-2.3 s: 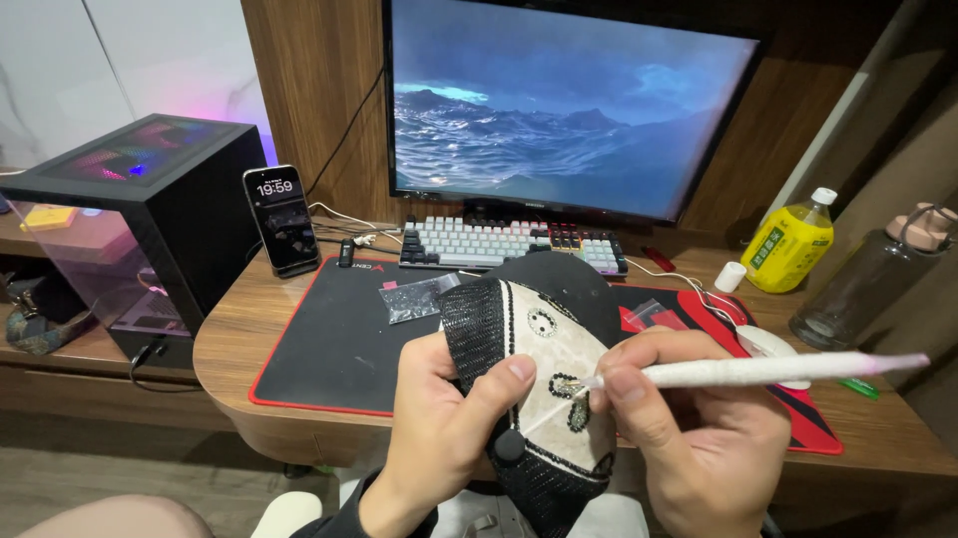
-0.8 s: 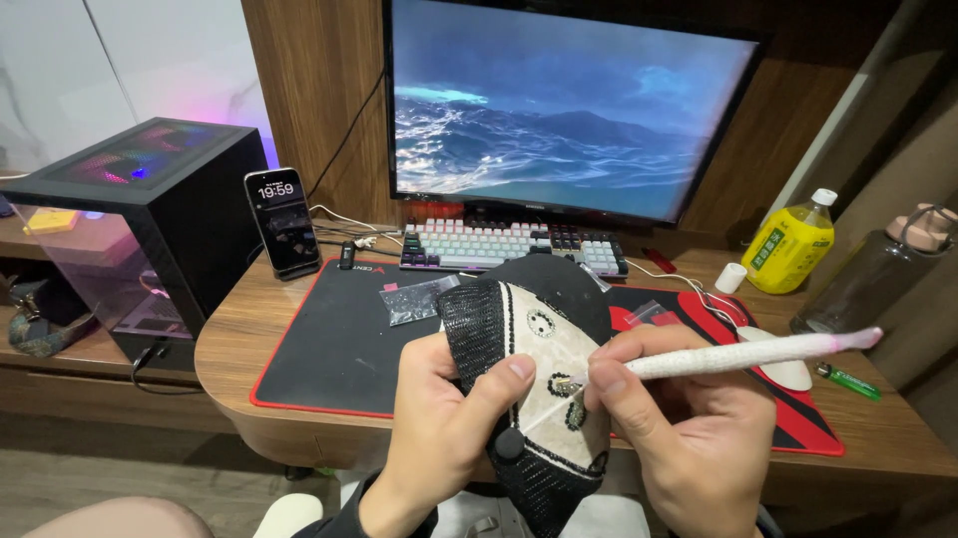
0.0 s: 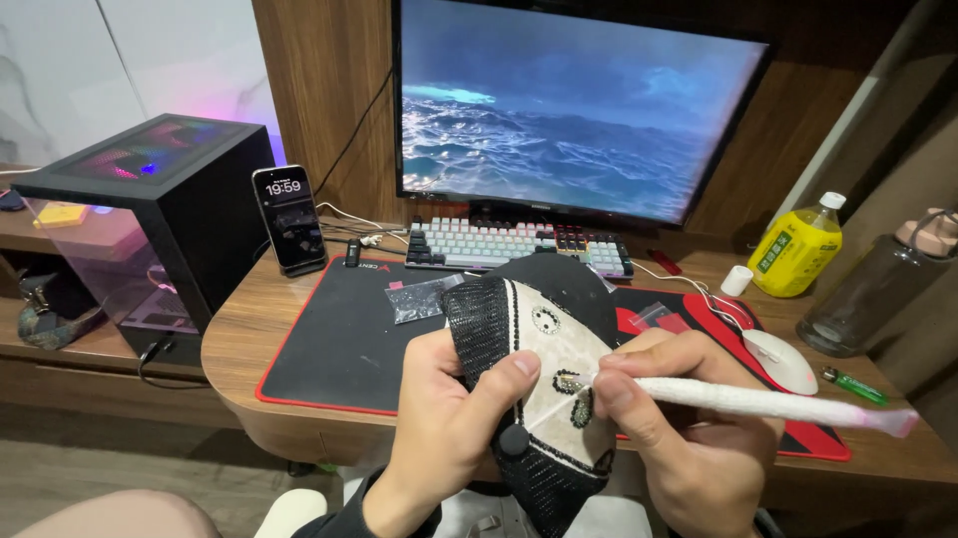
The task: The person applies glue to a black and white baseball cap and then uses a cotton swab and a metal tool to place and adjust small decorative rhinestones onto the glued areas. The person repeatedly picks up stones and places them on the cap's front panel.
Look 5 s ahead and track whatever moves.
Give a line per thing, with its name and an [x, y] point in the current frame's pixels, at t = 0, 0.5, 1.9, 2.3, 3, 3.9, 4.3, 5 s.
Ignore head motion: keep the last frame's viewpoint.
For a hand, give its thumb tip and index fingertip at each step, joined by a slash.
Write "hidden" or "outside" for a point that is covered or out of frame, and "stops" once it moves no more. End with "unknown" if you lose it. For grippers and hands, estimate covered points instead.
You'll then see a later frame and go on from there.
black and white baseball cap: [539, 381] [536, 382] [249, 266] [275, 265] [493, 343] [540, 366] [535, 367] [528, 364]
white rhinestone picker pen with pink end: [756, 402] [753, 396] [565, 366] [565, 366] hidden hidden hidden hidden
metal tweezers: hidden hidden hidden hidden [744, 282] [750, 465] [736, 452] [709, 441]
left hand: [529, 352]/[520, 384] [527, 353]/[523, 378] [168, 229]/[174, 278] [194, 232]/[188, 254] [464, 317]/[464, 342] [532, 370]/[537, 388] [525, 364]/[529, 380] [522, 363]/[532, 375]
right hand: [606, 382]/[621, 378] [621, 372]/[634, 385] [618, 315]/[607, 298] [664, 349]/[685, 363] [743, 241]/[742, 257] [664, 429]/[636, 412] [646, 415]/[620, 408] [625, 405]/[607, 393]

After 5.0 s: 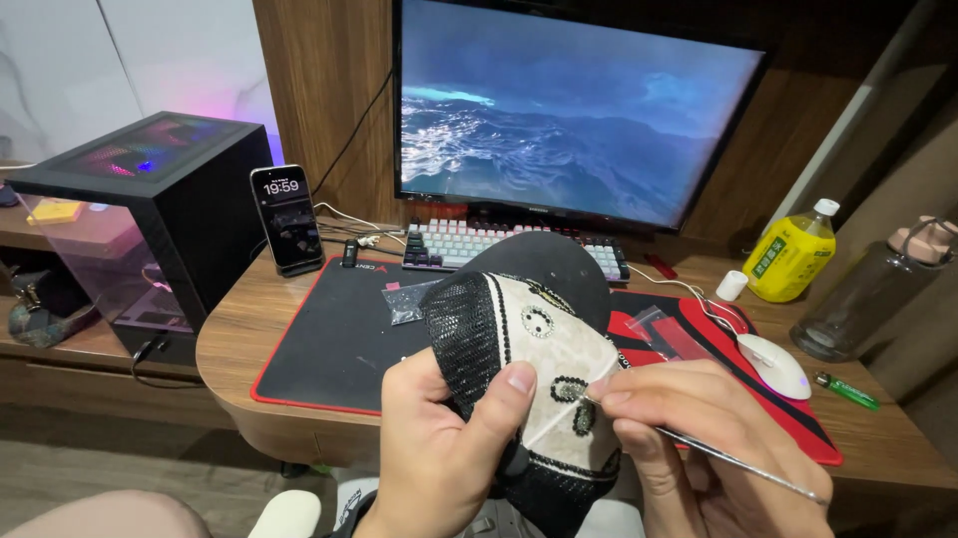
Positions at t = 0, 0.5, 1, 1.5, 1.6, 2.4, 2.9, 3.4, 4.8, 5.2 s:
black and white baseball cap: [528, 371] [529, 373] [529, 372] [526, 369] [523, 368] [527, 371] [532, 377] [538, 385] [546, 414] [456, 361]
metal tweezers: [711, 451] [716, 459] [718, 456] [711, 457] [723, 454] [718, 456] [726, 417] [705, 423] [776, 353] [673, 292]
left hand: [522, 369]/[532, 381] [525, 369]/[526, 389] [523, 369]/[527, 389] [520, 369]/[524, 394] [520, 373]/[527, 384] [522, 370]/[524, 392] [520, 364]/[524, 389] [517, 355]/[503, 396] [512, 350]/[466, 393] [406, 274]/[396, 296]
right hand: [626, 414]/[609, 401] [630, 420]/[607, 409] [634, 420]/[610, 409] [622, 423]/[605, 410] [638, 423]/[617, 408] [632, 420]/[609, 403] [656, 400]/[638, 392] [629, 402]/[616, 390] [735, 358]/[699, 345] [643, 285]/[644, 271]

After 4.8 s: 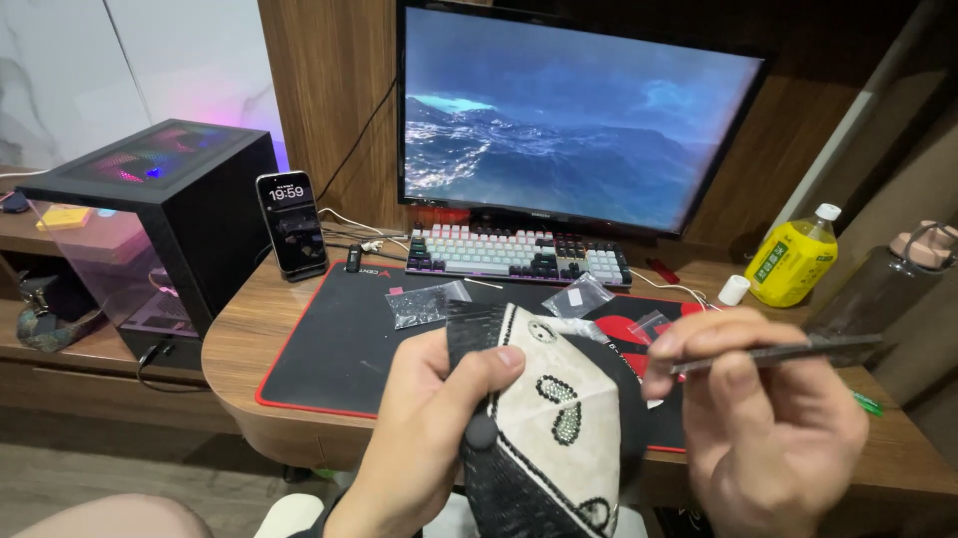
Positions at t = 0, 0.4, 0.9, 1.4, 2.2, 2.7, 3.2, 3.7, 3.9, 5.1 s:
black and white baseball cap: [546, 415] [459, 364] [316, 262] [301, 274] [314, 282] [309, 281] [311, 283] [311, 284] [313, 287] [325, 287]
white rhinestone picker pen with pink end: hidden [583, 376] [583, 376] hidden hidden hidden [552, 329] [528, 312] [524, 312] [520, 312]
metal tweezers: [771, 354] [674, 296] hidden hidden hidden hidden hidden [582, 379] stops
left hand: [513, 353]/[468, 395] [409, 278]/[399, 300] [279, 219]/[286, 222] [258, 237]/[258, 250] [288, 234]/[282, 248] [282, 235]/[276, 249] [285, 236]/[278, 248] [281, 239]/[274, 252] [286, 238]/[277, 253] [298, 241]/[290, 256]
right hand: [733, 360]/[697, 347] [644, 289]/[645, 275] [588, 358]/[586, 363] [563, 358]/[561, 354] [550, 365]/[566, 362] [535, 344]/[527, 320] [522, 322]/[513, 308] [500, 323]/[502, 330] [495, 325]/[500, 332] [489, 328]/[494, 336]

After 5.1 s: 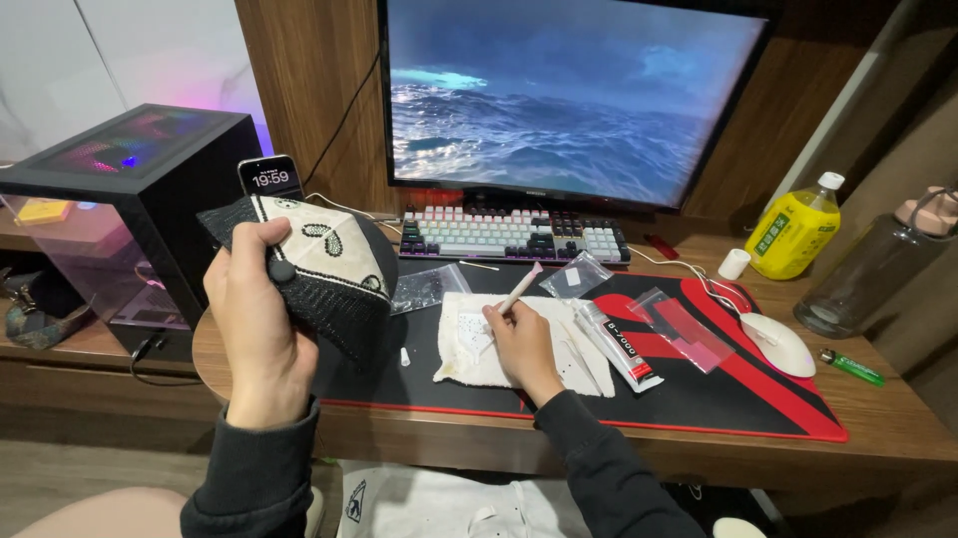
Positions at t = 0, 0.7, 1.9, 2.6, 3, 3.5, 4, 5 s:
black and white baseball cap: [310, 272] [459, 308] [534, 365] [405, 287] [443, 305] [523, 349] [533, 353] [526, 351]
white rhinestone picker pen with pink end: [515, 291] [669, 254] [789, 332] [626, 278] [653, 253] [744, 294] [790, 400] [782, 411]
left hand: [277, 225]/[271, 241] [430, 262]/[428, 270] [523, 337]/[526, 348] [379, 241]/[382, 263] [435, 260]/[438, 285] [527, 330]/[525, 354] [540, 352]/[551, 366] [543, 353]/[556, 364]
right hand: [484, 309]/[489, 317] [627, 258]/[609, 275] [663, 338]/[640, 344] [568, 301]/[579, 265] [607, 262]/[594, 243] [653, 325]/[630, 317] [625, 379]/[622, 364] [613, 385]/[610, 367]

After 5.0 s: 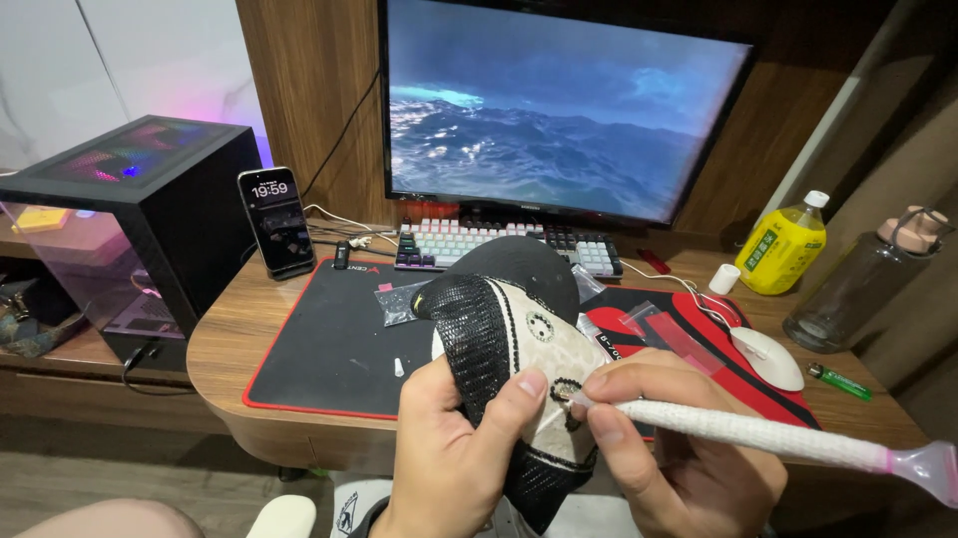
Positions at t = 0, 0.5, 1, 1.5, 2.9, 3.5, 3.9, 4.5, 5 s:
black and white baseball cap: [516, 371] [517, 374] [514, 374] [514, 372] [292, 280] [264, 273] [276, 280] [282, 284] [284, 285]
white rhinestone picker pen with pink end: [763, 433] [765, 420] [758, 425] [754, 424] [600, 282] [508, 298] [504, 299] stops
left hand: [533, 373]/[546, 383] [534, 373]/[544, 379] [533, 367]/[544, 377] [534, 368]/[542, 384] [248, 246]/[246, 280] [196, 241]/[207, 251] [218, 241]/[225, 265] [230, 240]/[233, 271] [235, 240]/[241, 257]
right hand: [601, 406]/[599, 388] [606, 395]/[605, 383] [601, 399]/[603, 383] [599, 399]/[601, 383] [545, 297]/[542, 301] [482, 316]/[482, 323] [482, 315]/[482, 326] [481, 311]/[479, 319] [471, 315]/[470, 321]

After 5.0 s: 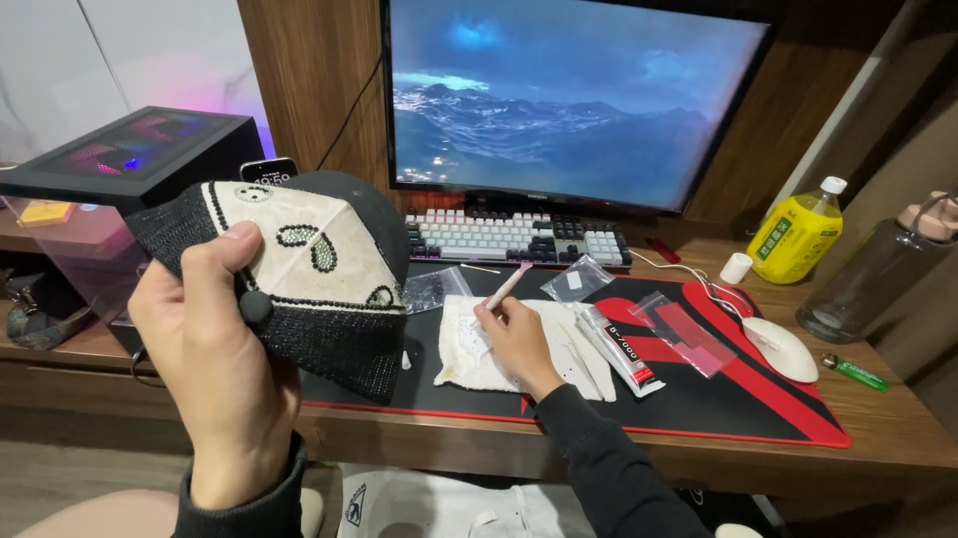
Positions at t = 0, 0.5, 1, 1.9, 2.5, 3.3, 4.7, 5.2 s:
black and white baseball cap: [287, 279] [289, 280] [303, 282] [515, 355] stops
white rhinestone picker pen with pink end: [506, 290] [502, 292] [523, 285] [744, 345] [762, 370] [763, 376] [766, 382] [765, 386]
left hand: [236, 232]/[242, 250] [239, 232]/[248, 244] [259, 235]/[266, 259] [514, 351]/[513, 374] [532, 367]/[543, 379] stops
right hand: [479, 306]/[478, 313] [475, 311]/[474, 318] [490, 300]/[486, 302] [621, 365]/[610, 357] [620, 373]/[617, 365] [611, 379]/[609, 369] stops

